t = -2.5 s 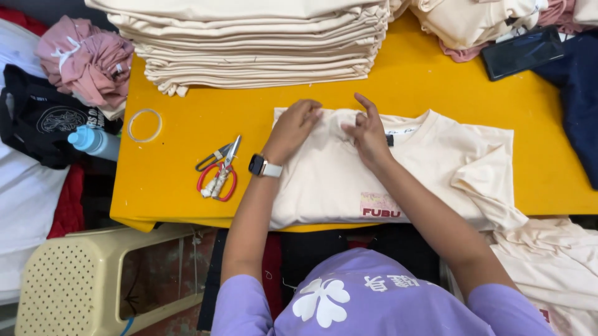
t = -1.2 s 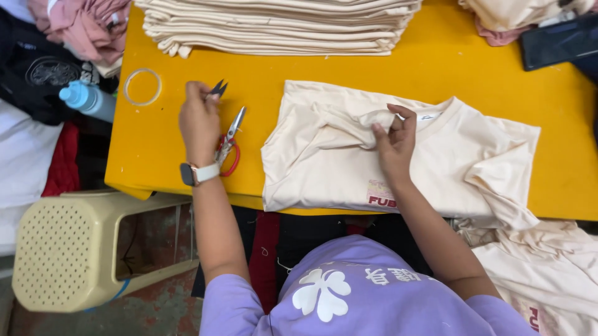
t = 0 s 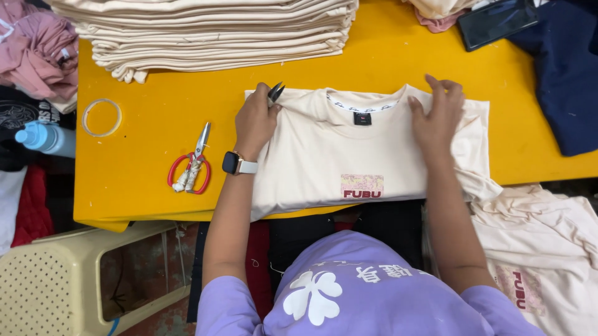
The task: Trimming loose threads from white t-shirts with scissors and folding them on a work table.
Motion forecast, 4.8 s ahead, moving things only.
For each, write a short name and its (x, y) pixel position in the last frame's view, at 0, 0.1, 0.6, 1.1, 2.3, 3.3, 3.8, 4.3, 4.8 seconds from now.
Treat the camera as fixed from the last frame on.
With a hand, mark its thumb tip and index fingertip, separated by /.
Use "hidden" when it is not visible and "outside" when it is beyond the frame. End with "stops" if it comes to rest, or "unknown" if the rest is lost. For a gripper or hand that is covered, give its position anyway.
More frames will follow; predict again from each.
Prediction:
cream FUBU t-shirt: (363, 154) (366, 155) (369, 165) (369, 162) (369, 159) (370, 159) (367, 160) stops
black thread snips: (275, 93) (275, 94) (252, 149) (317, 159) (289, 162) (292, 163) (289, 163) (342, 162) (389, 159)
left hand: (279, 108)/(273, 98) (279, 107)/(272, 96) (261, 155)/(257, 145) (321, 174)/(312, 155) (303, 161)/(299, 145) (301, 163)/(301, 148) (300, 161)/(292, 146) (343, 166)/(347, 153) (406, 170)/(396, 164)
right hand: (409, 102)/(421, 82) (427, 105)/(432, 99) (467, 177)/(474, 166) (441, 193)/(454, 186) (438, 160)/(444, 150) (438, 151)/(434, 152) (426, 180)/(430, 152) (443, 167)/(430, 156) (409, 181)/(411, 170)

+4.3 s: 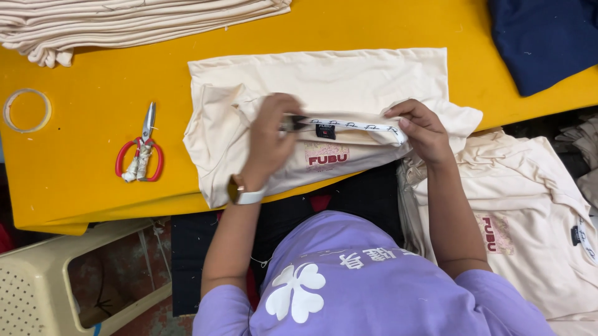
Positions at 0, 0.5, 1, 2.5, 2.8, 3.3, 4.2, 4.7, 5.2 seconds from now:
cream FUBU t-shirt: (325, 119) (320, 117) (322, 108) (329, 106) (334, 105) (325, 107) (334, 105) (334, 101) (327, 109)
black thread snips: (294, 122) (343, 113) (368, 145) (340, 133) (346, 136) (357, 154) (341, 133) (349, 139) (339, 157)
left hand: (299, 128)/(300, 113) (363, 124)/(353, 119) (350, 126)/(362, 129) (345, 138)/(337, 123) (350, 141)/(340, 127) (348, 140)/(354, 134) (345, 139)/(337, 121) (352, 144)/(341, 130) (343, 137)/(339, 144)
right hand: (404, 120)/(391, 110) (368, 135)/(370, 124) (363, 143)/(365, 137) (356, 144)/(358, 141) (355, 144)/(357, 140) (356, 141)/(358, 137) (356, 147)/(358, 143) (353, 148)/(356, 142) (361, 148)/(365, 126)

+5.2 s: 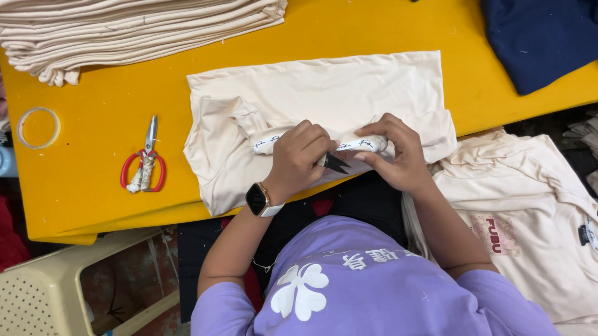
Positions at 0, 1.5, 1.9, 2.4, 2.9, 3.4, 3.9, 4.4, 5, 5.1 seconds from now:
black thread snips: (333, 163) (349, 146) (330, 137) (353, 147) (338, 140) (359, 149) (346, 143) (360, 150) (334, 143) (332, 142)
left hand: (336, 144)/(333, 151) (351, 154)/(342, 138) (341, 147)/(341, 134) (354, 154)/(350, 135) (348, 150)/(351, 139) (358, 155)/(359, 135) (352, 149)/(358, 136) (358, 156)/(358, 138) (352, 153)/(346, 140) (349, 147)/(345, 139)
right hand: (354, 154)/(357, 132) (352, 157)/(361, 153) (355, 156)/(363, 153) (355, 156)/(363, 153) (358, 158)/(366, 155) (360, 158)/(368, 155) (360, 160)/(368, 156) (358, 160)/(367, 158) (359, 156)/(360, 148) (359, 153)/(361, 145)

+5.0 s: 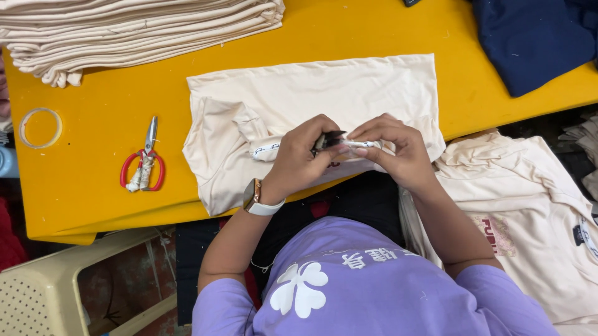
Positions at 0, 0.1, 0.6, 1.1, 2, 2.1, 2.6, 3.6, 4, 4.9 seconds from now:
cream FUBU t-shirt: (316, 110) (315, 110) (315, 107) (316, 111) (317, 114) (318, 115) (316, 115) (317, 114) (318, 110) (315, 123)
black thread snips: (330, 139) (328, 138) (338, 139) (346, 142) (340, 153) (343, 151) (345, 148) (347, 146) (346, 141) (113, 148)
left hand: (348, 149)/(341, 136) (345, 143)/(340, 135) (349, 144)/(340, 128) (351, 146)/(346, 134) (353, 162)/(341, 137) (350, 157)/(339, 142) (350, 154)/(342, 144) (352, 151)/(346, 137) (347, 146)/(339, 131) (286, 121)/(297, 112)
right hand: (354, 153)/(356, 145) (354, 150)/(356, 141) (354, 144)/(361, 144) (355, 144)/(364, 144) (358, 151)/(362, 147) (358, 150)/(362, 147) (359, 150)/(362, 145) (359, 148)/(363, 144) (363, 144)/(363, 139) (354, 139)/(356, 130)

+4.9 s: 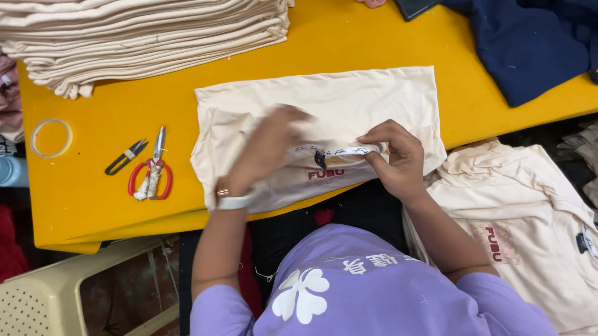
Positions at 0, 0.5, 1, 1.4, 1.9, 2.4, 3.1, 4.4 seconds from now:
cream FUBU t-shirt: (322, 133) (327, 137) (323, 143) (323, 140) (322, 143) (323, 141) (317, 148) (339, 126)
left hand: (294, 131)/(304, 122) (351, 116)/(335, 110) (343, 91)/(329, 86) (290, 156)/(278, 154) (325, 188)/(327, 189) (214, 141)/(212, 150) (175, 163)/(171, 150) (365, 38)/(360, 7)
right hand: (360, 148)/(362, 139) (386, 137)/(377, 134) (373, 147)/(365, 151) (362, 135)/(381, 126) (286, 147)/(271, 142) (289, 147)/(270, 149) (420, 155)/(427, 143) (461, 59)/(470, 56)

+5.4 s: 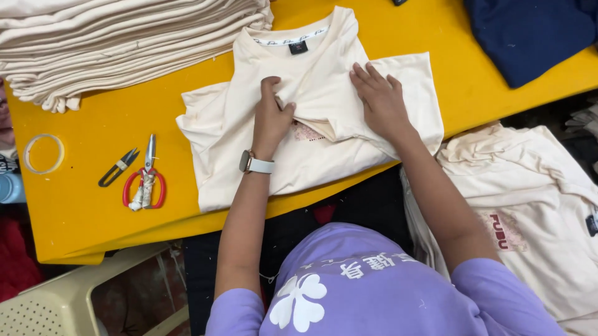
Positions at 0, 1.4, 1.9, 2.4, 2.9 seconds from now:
cream FUBU t-shirt: (310, 126) (306, 119) stops
black thread snips: (119, 167) (187, 112) (344, 130) (341, 133) (337, 136)
left hand: (291, 105)/(282, 81) (205, 123)/(194, 114) (351, 136)/(341, 131) (357, 140)/(353, 135) (341, 139)/(335, 137)
right hand: (364, 92)/(349, 72) (366, 142)/(361, 131) (364, 126)/(364, 128) (367, 124)/(368, 128) (365, 135)/(365, 135)

